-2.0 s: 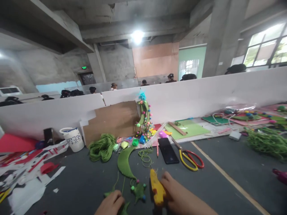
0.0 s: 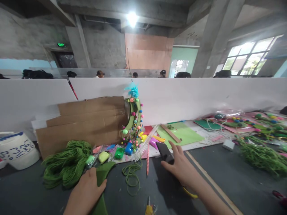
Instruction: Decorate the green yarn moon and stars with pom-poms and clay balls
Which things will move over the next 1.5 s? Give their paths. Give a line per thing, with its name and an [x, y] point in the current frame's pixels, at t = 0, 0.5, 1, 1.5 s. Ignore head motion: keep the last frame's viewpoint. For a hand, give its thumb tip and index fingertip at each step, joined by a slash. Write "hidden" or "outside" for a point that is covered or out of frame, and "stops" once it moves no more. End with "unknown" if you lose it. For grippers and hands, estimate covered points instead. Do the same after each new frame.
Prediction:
green yarn crescent moon: [100, 182] [96, 176] [99, 173] [99, 173]
black smartphone: [166, 155] [160, 163] [166, 180] [166, 180]
left hand: [103, 179]/[96, 175] [119, 170]/[120, 173] [118, 177]/[119, 181] [119, 181]/[120, 186]
right hand: [165, 159]/[168, 141] [158, 168]/[159, 155] [142, 150]/[142, 146] [142, 151]/[142, 147]

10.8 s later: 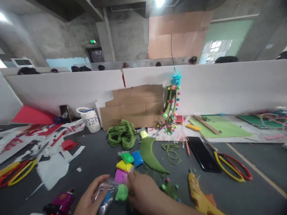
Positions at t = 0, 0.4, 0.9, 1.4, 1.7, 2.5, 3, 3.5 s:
bag of pale yellow clay: [144, 134] [144, 134] [144, 134] [142, 134] [144, 133] [157, 145] [168, 154] [168, 154]
bag of mint green clay: [122, 192] [119, 207] [123, 201] stops
clear zip bag with blue clay strip: hidden [107, 199] [111, 195] hidden hidden hidden hidden hidden
right hand: [130, 197]/[128, 185] [130, 207]/[125, 189] [132, 189]/[123, 172] [140, 135]/[142, 132] [147, 138]/[143, 129] [134, 132]/[135, 129] [128, 160]/[128, 158] [165, 171]/[162, 162]

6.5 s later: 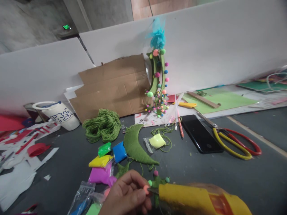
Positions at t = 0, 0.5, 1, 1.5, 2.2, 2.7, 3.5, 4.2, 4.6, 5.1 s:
yellow hot glue gun: [200, 200] [200, 182] [201, 168] [197, 167] [195, 172] [196, 170] [191, 171] [191, 170] [201, 176] [243, 169]
small salmon clay ball: [147, 189] [153, 196] [158, 201] [158, 199] [158, 200] [158, 200] [159, 204] stops

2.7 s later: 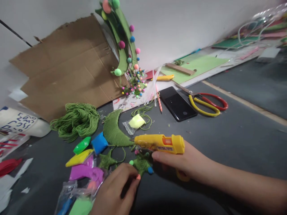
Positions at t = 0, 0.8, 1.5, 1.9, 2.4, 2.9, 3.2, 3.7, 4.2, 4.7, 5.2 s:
yellow hot glue gun: [162, 143] [158, 145] [157, 145] [161, 150] [194, 134] [178, 136] [162, 154] [159, 154] [166, 155] [171, 156] [171, 156]
green yarn star with colored balls: [142, 164] [142, 164] [142, 164] [142, 164] [142, 164] [142, 164] [142, 164] [142, 164] [142, 164] [142, 164] [135, 163]
small salmon clay ball: [139, 177] [140, 179] [139, 179] [139, 179] [139, 179] [139, 179] [138, 180] [139, 180] [135, 181] [135, 181] [130, 179]
left hand: [137, 179]/[138, 181] [136, 181]/[141, 185] [137, 184]/[143, 183] [118, 170]/[121, 180] [102, 166]/[100, 184] [115, 177]/[116, 173] [133, 192]/[138, 193] [135, 185]/[143, 184] [118, 174]/[127, 170] [115, 172]/[123, 168] [106, 170]/[111, 164]
right hand: [153, 156]/[146, 153] [152, 155]/[156, 161] [167, 167]/[154, 152] [172, 172]/[152, 156] [195, 152]/[175, 136] [170, 155]/[160, 139] [160, 170]/[151, 156] [160, 173]/[151, 160] unknown

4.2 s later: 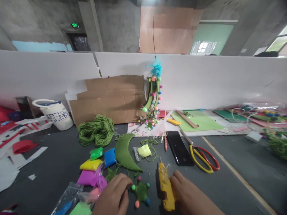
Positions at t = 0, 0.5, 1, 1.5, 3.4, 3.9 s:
green yarn star with colored balls: [141, 192] [141, 192] [139, 187] [135, 185] stops
small salmon clay ball: [137, 204] [137, 204] [135, 199] [133, 197] stops
left hand: [126, 190]/[133, 189] [126, 186]/[132, 185] [123, 181]/[126, 178] [131, 189]/[132, 186] [133, 188]/[133, 186] [133, 189]/[131, 190]

